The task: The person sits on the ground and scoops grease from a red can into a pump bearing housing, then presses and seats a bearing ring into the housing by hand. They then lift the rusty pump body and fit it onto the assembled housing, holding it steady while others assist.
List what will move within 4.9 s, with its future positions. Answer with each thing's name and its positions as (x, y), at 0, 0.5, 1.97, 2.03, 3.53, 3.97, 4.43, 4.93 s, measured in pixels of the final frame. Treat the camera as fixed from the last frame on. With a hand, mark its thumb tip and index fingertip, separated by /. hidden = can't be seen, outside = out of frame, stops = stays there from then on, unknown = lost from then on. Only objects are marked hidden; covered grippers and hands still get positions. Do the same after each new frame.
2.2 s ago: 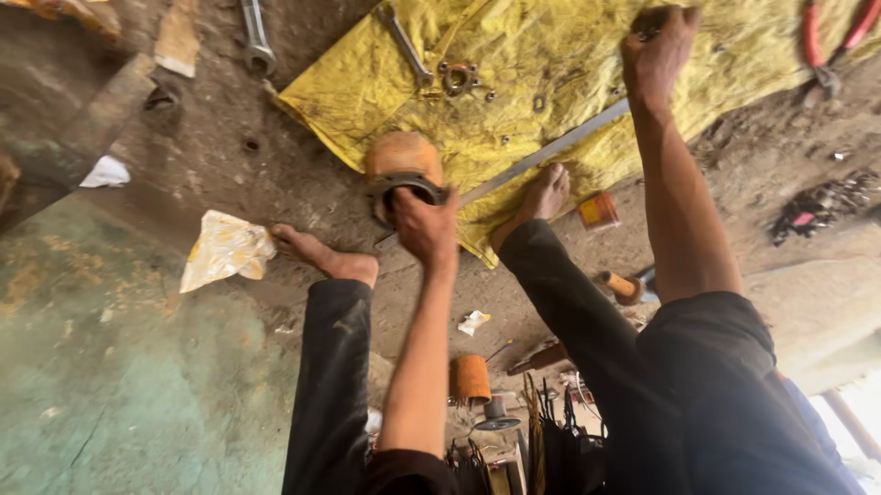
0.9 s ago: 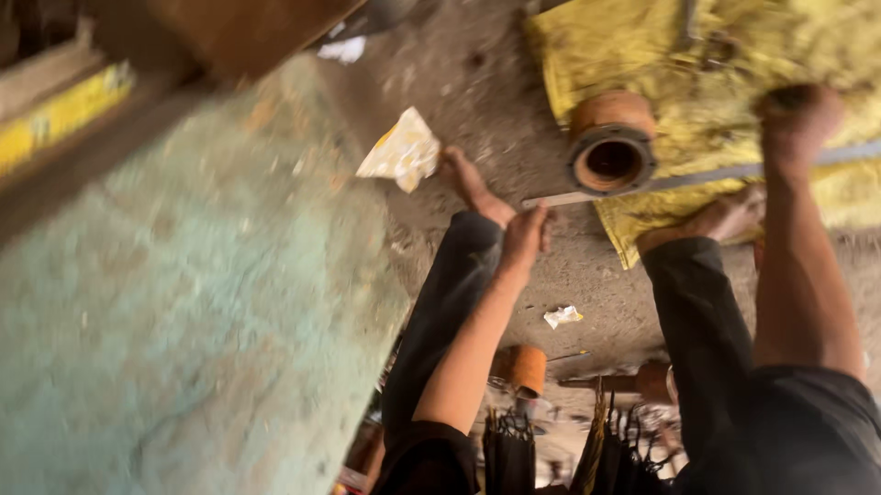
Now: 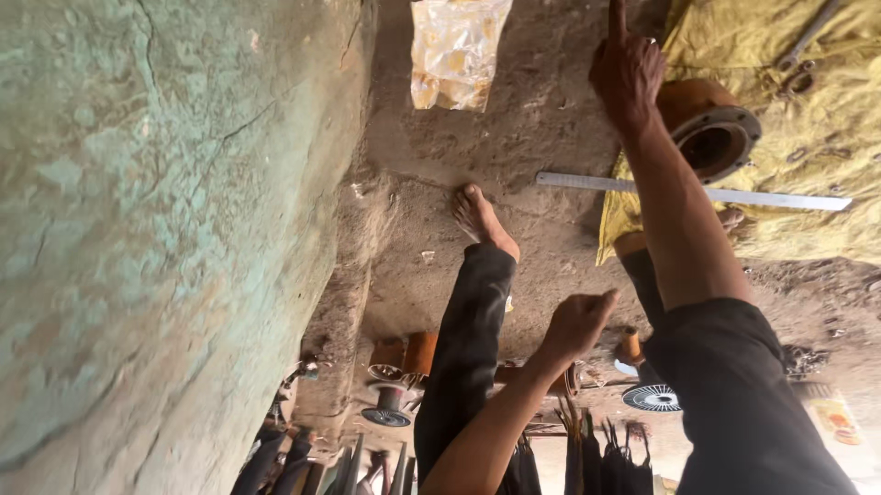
handful of small metal nuts and bolts: hidden hidden hidden hidden (657, 289) (704, 276) (580, 339) (605, 355)
left hand: (608, 290)/(592, 325) (577, 263)/(562, 299) (593, 393)/(590, 421) (574, 374)/(573, 401) (648, 269)/(664, 277) (700, 251)/(722, 259) (578, 313)/(583, 340) (619, 330)/(629, 346)
right hand: (602, 30)/outside outside (743, 292)/(741, 266) (714, 267)/(722, 246) (810, 150)/(793, 154) (733, 283)/(744, 262) (596, 179)/(639, 151) (695, 174)/(736, 150)

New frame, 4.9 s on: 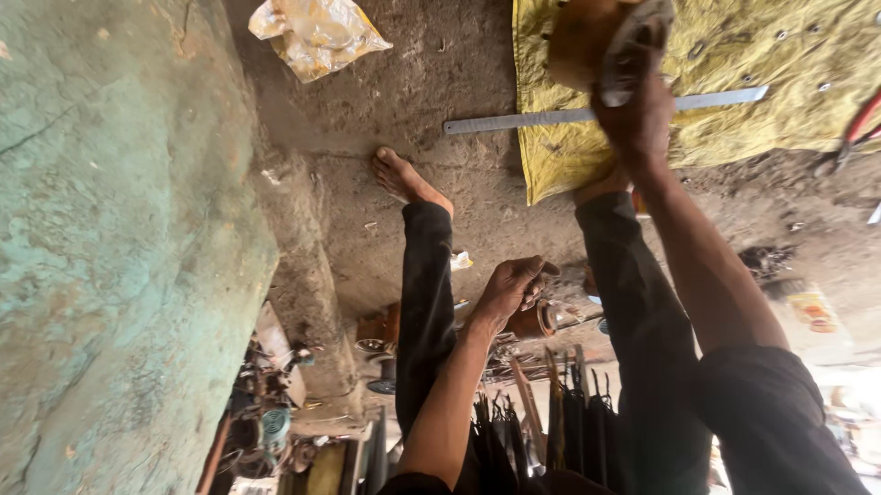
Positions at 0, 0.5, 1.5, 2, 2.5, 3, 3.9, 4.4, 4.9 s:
rusty orange flanged bearing housing: (606, 47) (674, 32) (635, 36) (588, 13) (598, 26) (621, 30) (617, 40) hidden hidden
left hand: (542, 260)/(557, 275) (538, 259)/(554, 274) (539, 248)/(532, 287) stops
right hand: (598, 86)/(632, 51) (679, 71)/(739, 31) (618, 72)/(658, 54) (552, 57)/outside (576, 57)/outside (581, 110)/(622, 59) (587, 90)/(641, 45) unknown

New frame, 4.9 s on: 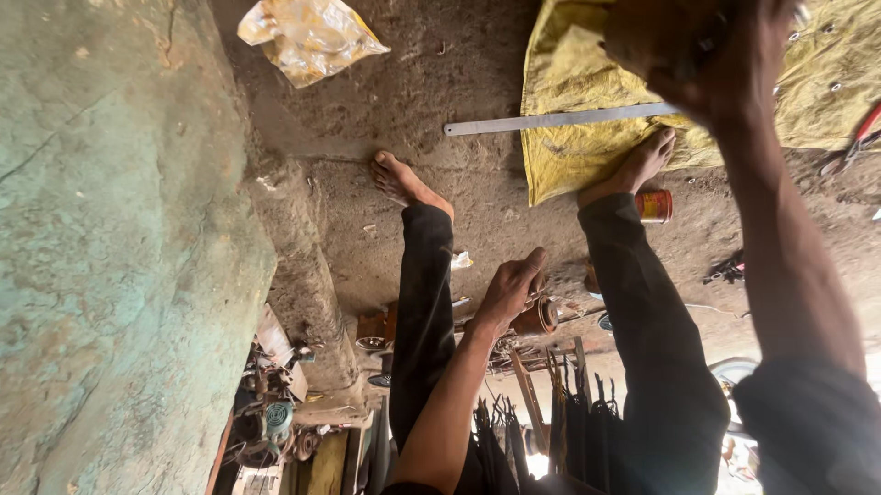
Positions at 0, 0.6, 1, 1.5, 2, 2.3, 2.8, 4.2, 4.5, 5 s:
rusty orange flanged bearing housing: hidden (814, 11) (646, 162) (566, 151) (629, 53) (642, 77) stops
small red grease can: (652, 206) (652, 206) (652, 206) (652, 206) (652, 206) (652, 206) (652, 206) (608, 152) (598, 146) (608, 167)
left hand: (536, 254)/(533, 292) (541, 252)/(534, 291) (536, 249)/(530, 286) (536, 252)/(531, 287) (534, 253)/(526, 289) (551, 267)/(557, 283) (475, 259)/(468, 274) outside outside outside

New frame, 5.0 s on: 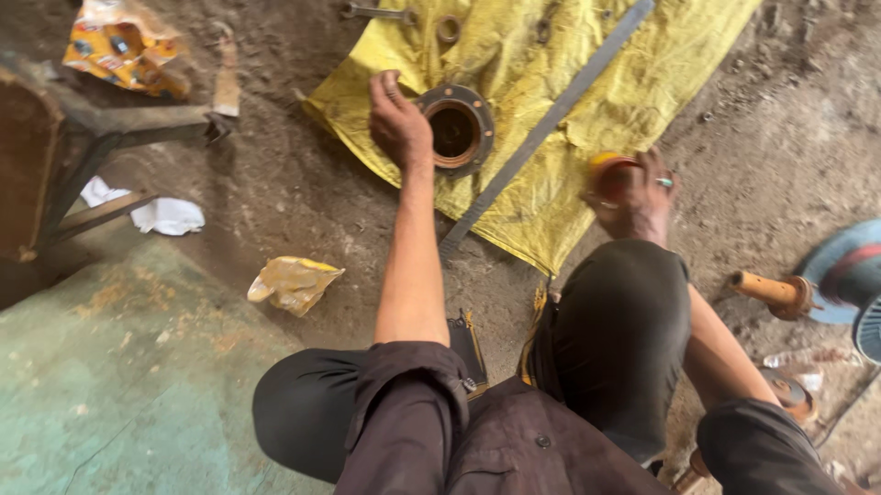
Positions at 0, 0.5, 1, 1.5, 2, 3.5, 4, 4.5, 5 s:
rusty orange flanged bearing housing: (453, 129) (453, 129) (453, 129) (453, 129) (453, 129) (453, 129) (453, 129) (459, 117) (463, 111)
left hand: (388, 78)/(394, 73) (404, 63)/(410, 64) (369, 66)/(363, 75) (449, 158)/(410, 102) (454, 148)/(416, 77) (416, 126)/(396, 73) (420, 115)/(404, 67) (445, 122)/(427, 69) (458, 129)/(434, 68)
right hand: (581, 202)/(631, 161) (758, 142)/(689, 167) (524, 174)/(485, 171) (482, 188)/(446, 187) (482, 195)/(455, 177) (465, 209)/(443, 218) (513, 108)/(486, 111) (495, 157)/(482, 104) (482, 146)/(505, 127)

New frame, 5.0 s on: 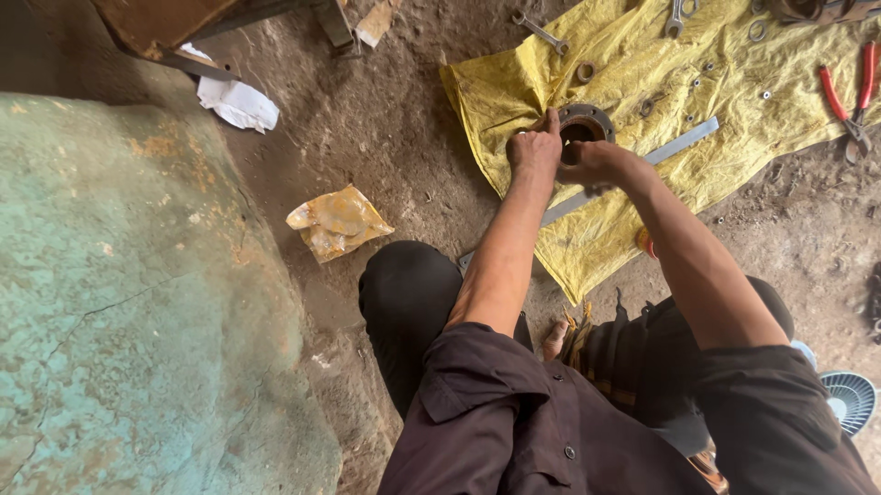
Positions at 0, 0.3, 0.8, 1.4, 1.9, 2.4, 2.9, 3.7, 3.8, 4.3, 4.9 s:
rusty orange flanged bearing housing: (580, 139) (581, 138) (580, 136) (573, 135) (550, 150) stops
left hand: (542, 156)/(548, 101) (536, 159)/(546, 101) (537, 155)/(547, 96) (565, 130)/(540, 142) (533, 116)/(523, 112) (514, 98)/(513, 121) (502, 116)/(515, 133) (510, 118)/(524, 134) (511, 117)/(523, 132) (526, 103)/(528, 117) (521, 90)/(517, 123)
right hand: (558, 177)/(574, 172) (577, 183)/(568, 166) (570, 188)/(565, 170) (566, 167)/(561, 151) (543, 187)/(536, 162) (545, 192)/(542, 153) (586, 182)/(555, 154) (568, 200)/(558, 178) (579, 198)/(561, 171) (557, 204)/(549, 160) (584, 91)/(587, 93)

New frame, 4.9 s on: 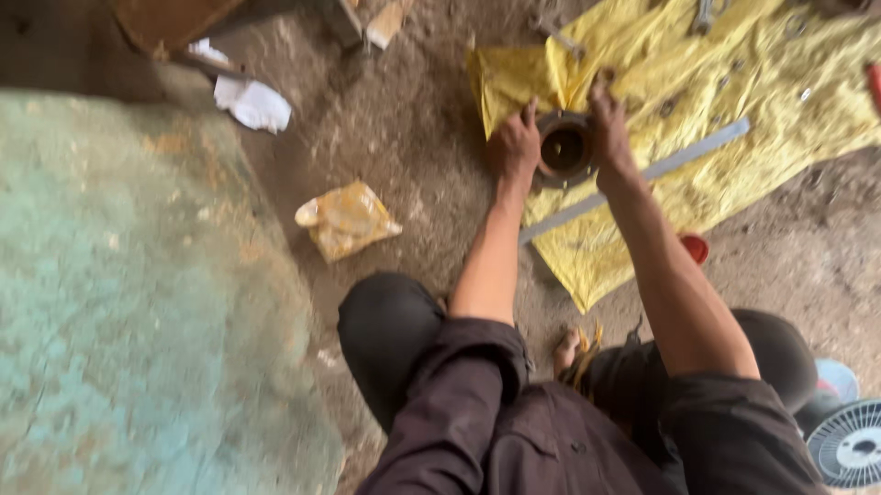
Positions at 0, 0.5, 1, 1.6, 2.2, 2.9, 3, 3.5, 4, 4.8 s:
rusty orange flanged bearing housing: (563, 148) (561, 165) (555, 192) (558, 178) (560, 180) (559, 183) (559, 183) (565, 183) (558, 182) (530, 150)
left hand: (534, 89)/(531, 123) (556, 68)/(546, 119) (540, 106)/(537, 131) (528, 168)/(521, 168) (523, 174)/(522, 180) (524, 174)/(521, 177) (524, 173)/(521, 173) (534, 171)/(527, 188) (553, 189)/(545, 168) (512, 147)/(502, 133)
right hand: (600, 90)/(606, 92) (652, 141)/(625, 142) (594, 199)/(599, 192) (534, 222)/(537, 181) (544, 229)/(534, 197) (578, 228)/(559, 193) (605, 215)/(564, 196) (595, 200)/(562, 181) (574, 222)/(536, 189) (515, 194)/(513, 161)

